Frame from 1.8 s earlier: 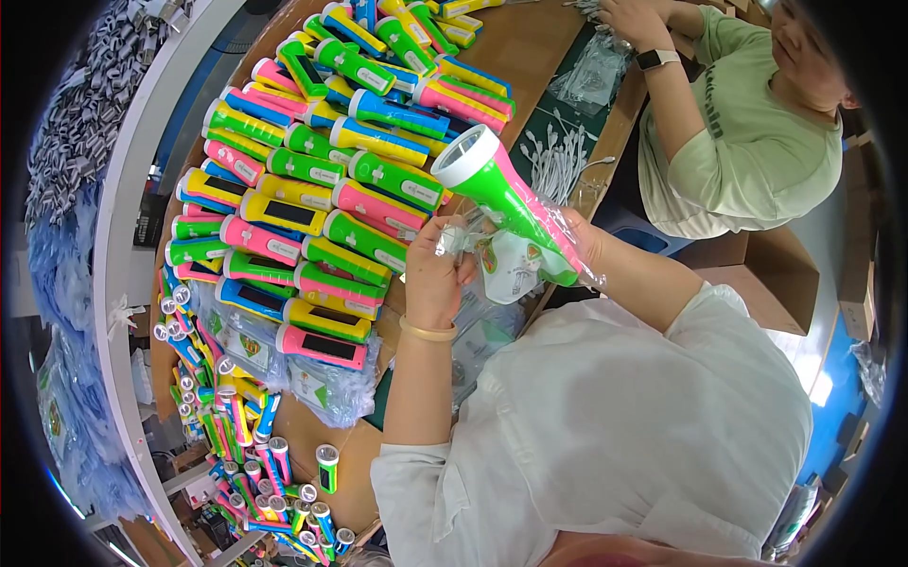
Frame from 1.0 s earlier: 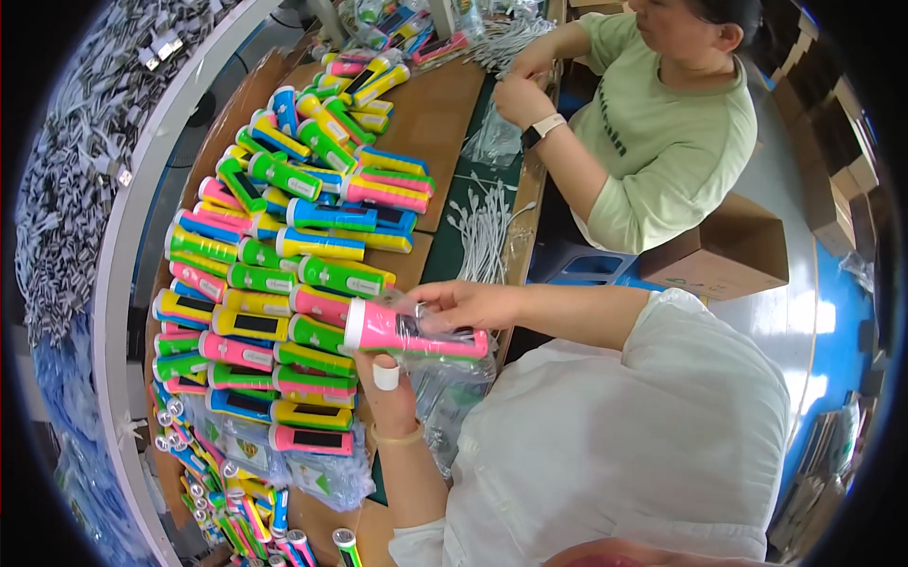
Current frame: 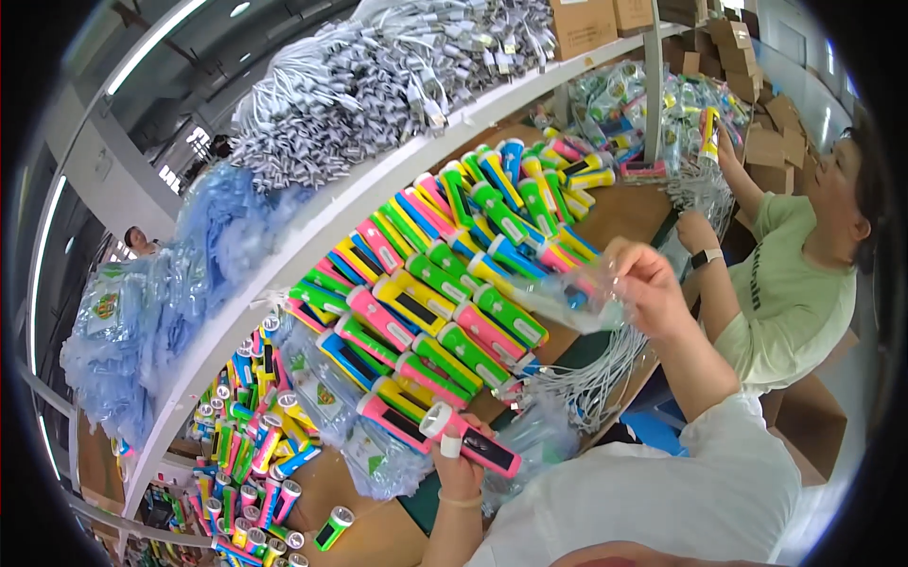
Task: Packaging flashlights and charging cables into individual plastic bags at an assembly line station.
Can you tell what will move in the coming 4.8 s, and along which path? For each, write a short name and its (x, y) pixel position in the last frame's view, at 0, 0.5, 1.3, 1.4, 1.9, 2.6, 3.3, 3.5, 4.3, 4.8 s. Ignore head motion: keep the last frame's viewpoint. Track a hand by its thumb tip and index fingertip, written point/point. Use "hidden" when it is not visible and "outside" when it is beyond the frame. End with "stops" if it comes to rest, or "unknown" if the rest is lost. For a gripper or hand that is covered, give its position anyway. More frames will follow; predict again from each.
pink and green flashlight: (472, 441) (462, 476) (458, 486) (456, 481) (548, 333) (609, 337) stops
clear printed plastic bag: hidden hidden hidden hidden (508, 459) (508, 459) (506, 466) (505, 467) (497, 480) (500, 477)
left hand: (449, 425)/(468, 421) (450, 460)/(448, 446) (448, 470)/(452, 455) (443, 469)/(440, 447) (447, 465)/(431, 453) (496, 470)/(492, 461) (489, 477)/(490, 461) (488, 476)/(489, 460) (478, 497)/(474, 489) (483, 507)/(485, 496)
right hand: (622, 286)/(620, 276) outside (420, 235)/(394, 214) (463, 378)/(429, 352) (567, 368)/(557, 329) (575, 377)/(563, 360) (519, 457)/(510, 455) (516, 457)/(511, 455) (524, 469)/(495, 479) (517, 483)/(510, 479)

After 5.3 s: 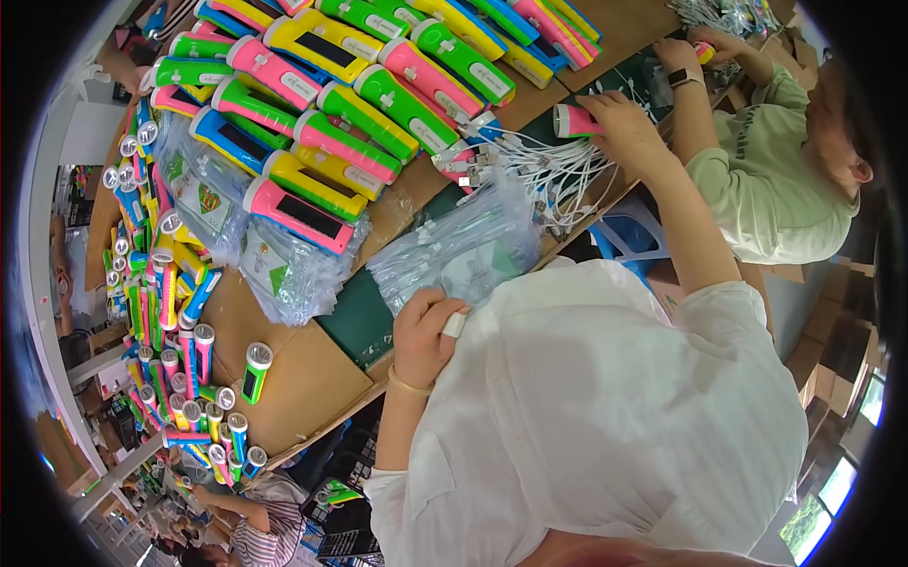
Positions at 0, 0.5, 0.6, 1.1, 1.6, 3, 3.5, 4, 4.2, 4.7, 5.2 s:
pink and green flashlight: (593, 125) (476, 199) (436, 250) (470, 273) (472, 276) (465, 283) (459, 282) (443, 307) (436, 312) (465, 272) outside
clear printed plastic bag: (475, 269) (475, 285) (472, 298) (465, 297) (472, 284) (459, 295) (447, 299) (437, 317) (432, 324) (441, 296) outside
white charging cable: hidden hidden hidden hidden (519, 149) (485, 98) (482, 240) (425, 276) (417, 286) hidden hidden
left hand: (451, 314)/(453, 305) (454, 327)/(455, 318) (449, 325)/(448, 315) (442, 307)/(433, 298) (427, 292)/(414, 287) (419, 301)/(410, 296) (414, 301)/(404, 291) (408, 306)/(403, 298) (409, 305)/(404, 296) (377, 291)/(374, 284) (423, 290)/(422, 267)
right hand: (594, 138)/(576, 102) (471, 237)/(456, 171) (448, 280)/(424, 222) (493, 274)/(467, 253) (519, 167)/(516, 155) (595, 45)/(591, 71) (494, 226)/(513, 231) (434, 287)/(437, 275) (425, 307)/(427, 293) (512, 221)/(516, 214) outside

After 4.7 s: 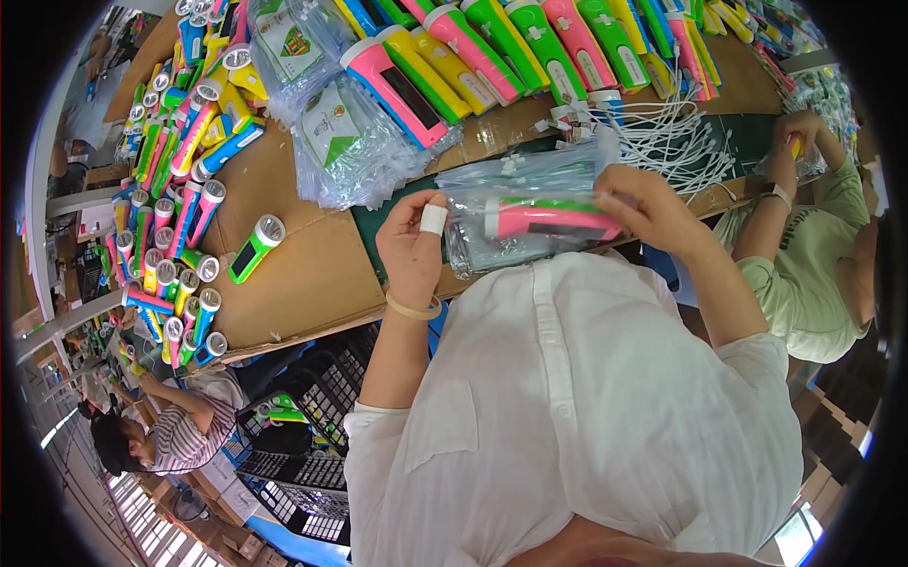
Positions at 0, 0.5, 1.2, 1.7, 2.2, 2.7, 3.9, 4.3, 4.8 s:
pink and green flashlight: (553, 218) (709, 7) hidden hidden hidden hidden hidden hidden hidden
clear printed plastic bag: (536, 227) (715, 7) hidden hidden hidden hidden hidden hidden hidden
pink and blue flashlight: (607, 109) (607, 109) (607, 109) (607, 109) (607, 109) (608, 112) (511, 209) (516, 211) (534, 246)
clear printed plastic bag: hidden (548, 210) (548, 210) (528, 227) (522, 237) (552, 229) (533, 253) (523, 248) (538, 252)
left hand: (440, 203)/(439, 195) (479, 225)/(490, 201) (487, 228)/(486, 218) (467, 239)/(469, 226) (469, 249)/(471, 233) (497, 262)/(504, 253) (506, 264)/(512, 254) (486, 254)/(487, 245) (484, 238)/(480, 231)
right hand: (607, 194)/(611, 189) (742, 42)/(743, 31) (583, 106)/(567, 78) (527, 223)/(520, 213) (506, 242)/(492, 236) (616, 102)/(624, 95) (505, 241)/(496, 175) (528, 234)/(507, 186) (552, 226)/(542, 208)

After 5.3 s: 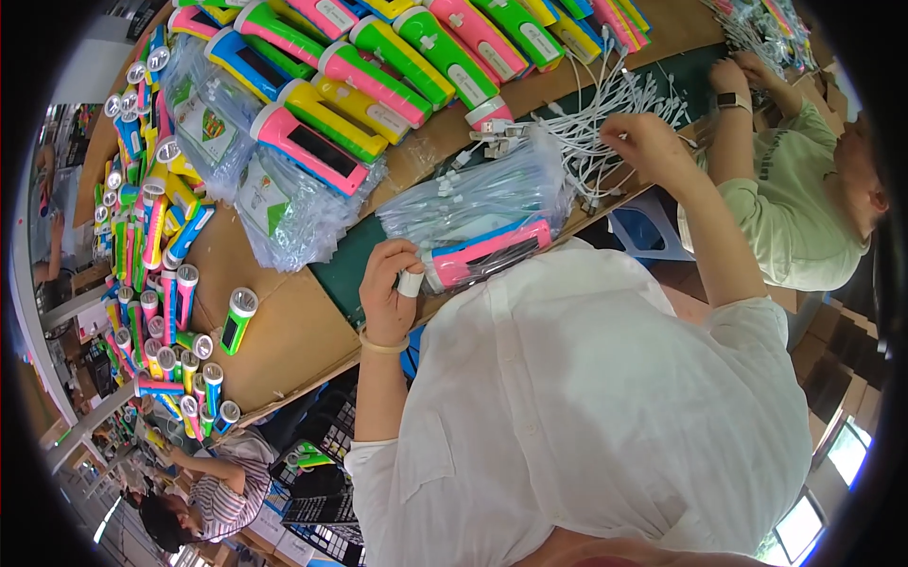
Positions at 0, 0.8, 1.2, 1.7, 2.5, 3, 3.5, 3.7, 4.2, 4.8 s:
pink and blue flashlight: (487, 254) (488, 254) (483, 259) (469, 275) (572, 47) hidden hidden hidden hidden hidden
clear printed plastic bag: (487, 259) (484, 261) (474, 265) (471, 276) (583, 45) hidden hidden hidden hidden hidden
white charging cable: (589, 139) (515, 195) (451, 245) hidden hidden hidden hidden hidden hidden hidden
clear printed plastic bag: hidden hidden hidden hidden (503, 228) (503, 228) (490, 233) (483, 243) (478, 249) (484, 251)
left hand: (421, 265)/(414, 259) (423, 272)/(414, 263) (409, 271)/(402, 264) (414, 271)/(408, 264) (431, 240)/(429, 223) (439, 242)/(439, 231) (446, 250)/(444, 241) (437, 262)/(433, 254) (419, 281)/(414, 272) (429, 288)/(432, 271)
right hand: (609, 137)/(606, 132) (539, 210)/(555, 206) (471, 244)/(477, 228) (429, 275)/(440, 256) (630, 62)/(619, 52) unknown

